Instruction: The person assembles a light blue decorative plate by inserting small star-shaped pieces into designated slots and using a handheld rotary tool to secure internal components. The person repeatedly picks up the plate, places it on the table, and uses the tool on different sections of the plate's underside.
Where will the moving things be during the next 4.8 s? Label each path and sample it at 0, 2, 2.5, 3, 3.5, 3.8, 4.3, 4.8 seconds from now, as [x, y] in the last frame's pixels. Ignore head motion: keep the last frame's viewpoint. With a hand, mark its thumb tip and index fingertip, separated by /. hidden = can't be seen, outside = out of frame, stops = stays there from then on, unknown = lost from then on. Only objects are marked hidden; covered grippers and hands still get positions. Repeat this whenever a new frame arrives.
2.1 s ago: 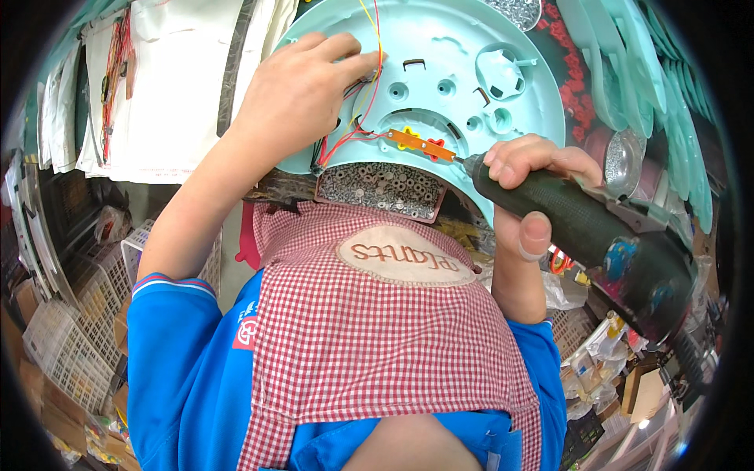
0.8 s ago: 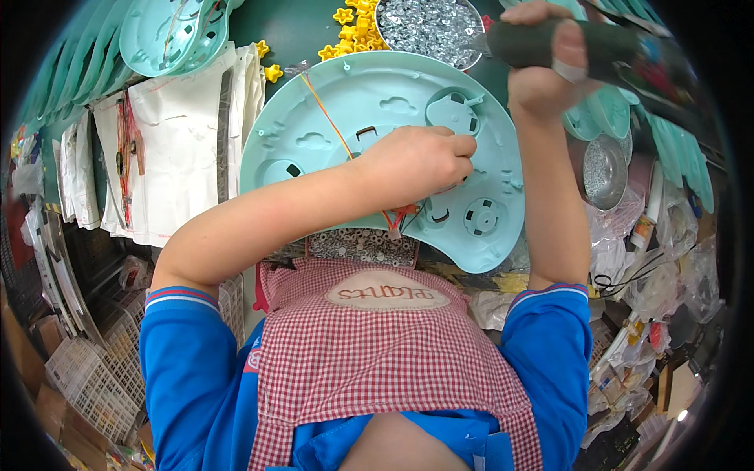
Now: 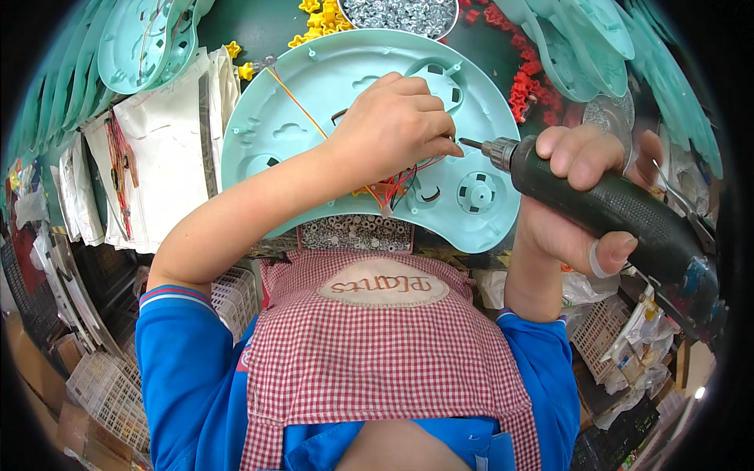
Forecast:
black electric screwdriver: [607, 212] [585, 217] [566, 188] [649, 235] [619, 166] stops
wire harness with orange circuit board: [391, 188] [382, 192] [382, 186] [383, 195] [375, 191] [387, 184] [371, 178] [364, 176]
left hand: [444, 149]/[442, 135] [423, 161]/[423, 146] [392, 135]/[390, 123] [399, 155]/[412, 147] [387, 171]/[398, 161] [412, 151]/[409, 152] [360, 154]/[348, 141] [347, 163]/[338, 142]
right hand: [623, 286]/[651, 127] [600, 316]/[635, 131] [543, 209]/[549, 68] [673, 255]/[678, 175] [408, 178]/[411, 159] [426, 148]/[413, 133] [369, 133]/[357, 123] [377, 142]/[354, 129]

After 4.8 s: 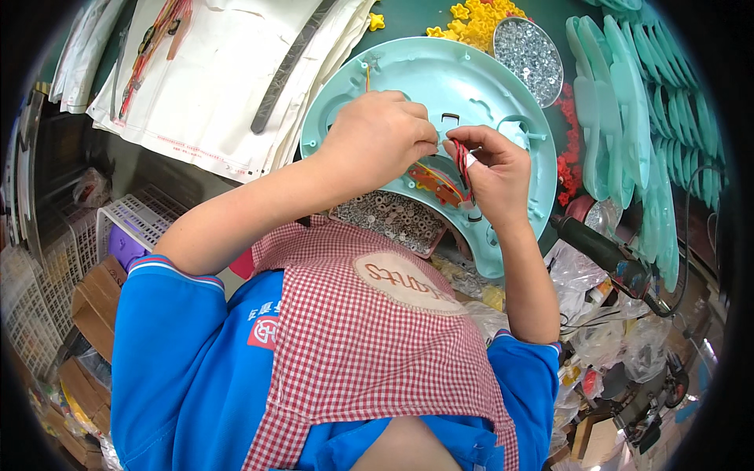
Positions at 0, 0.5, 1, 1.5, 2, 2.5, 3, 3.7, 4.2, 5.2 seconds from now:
light blue plastic plate: [630, 106] [630, 106] [630, 106] [630, 106] [630, 106] [630, 106] [633, 109] [439, 131] [439, 148] [443, 134]
wire harness with orange circuit board: [454, 179] [446, 180] [452, 184] [461, 188] [465, 197] [458, 189] hidden hidden hidden hidden
yellow star piece: hidden hidden hidden hidden hidden hidden hidden outside [443, 153] [432, 182]
left hand: [422, 158]/[423, 136] [415, 197]/[420, 123] [412, 195]/[423, 125] [417, 201]/[438, 137] [435, 207]/[465, 147] [332, 183]/[346, 171] outside outside [421, 156]/[443, 151] [413, 195]/[432, 186]
right hand: [455, 155]/[447, 134] [451, 144]/[442, 134] [472, 152]/[459, 136] [483, 153]/[477, 129] [494, 174]/[492, 160] [486, 189]/[480, 166] [629, 166]/[648, 158] [484, 273]/[484, 257] [475, 256]/[487, 253] [571, 182]/[576, 171]

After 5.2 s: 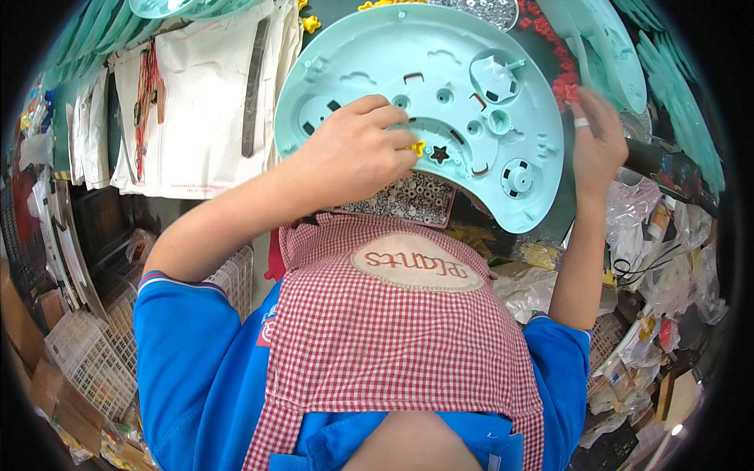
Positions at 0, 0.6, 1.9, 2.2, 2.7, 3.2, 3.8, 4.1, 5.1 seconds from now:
black electric screwdriver: [660, 167] [660, 167] [660, 167] [660, 167] [660, 167] [660, 167] [643, 268] [528, 244] [559, 248]
wire harness with orange circuit board: hidden hidden [152, 78] [70, 94] [94, 65] [169, 45] [357, 58] [343, 114] [337, 122]
red star piece: [570, 94] [438, 151] stops
left hand: [403, 167]/[418, 152] [418, 181]/[426, 174] [159, 98]/[155, 99] [58, 133]/[58, 126] [42, 139]/[45, 121] unknown
right hand: [576, 103]/[576, 88] [452, 156]/[445, 151] [464, 177]/[456, 161] [464, 155]/[465, 147] [455, 155]/[457, 148] [470, 149]/[468, 139] [640, 284]/[661, 218] [492, 256]/[521, 150] [584, 345]/[617, 167]

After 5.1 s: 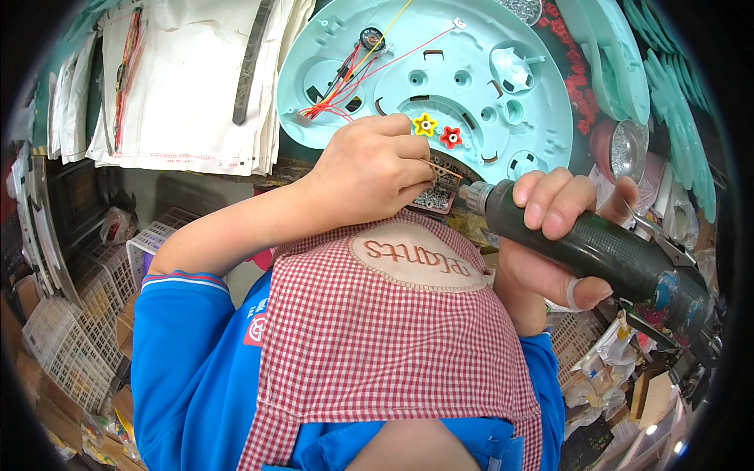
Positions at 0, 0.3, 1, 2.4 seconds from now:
black electric screwdriver: [583, 241] [610, 224] [619, 183] [592, 145]
wire harness with orange circuit board: [344, 92] [343, 78] [362, 71] [377, 66]
left hand: [418, 180]/[422, 176] [434, 122]/[438, 114] [446, 131]/[449, 123] [437, 123]/[440, 119]
right hand: [601, 337]/[639, 172] [616, 312]/[655, 164] [637, 293]/[654, 116] [586, 147]/[588, 66]

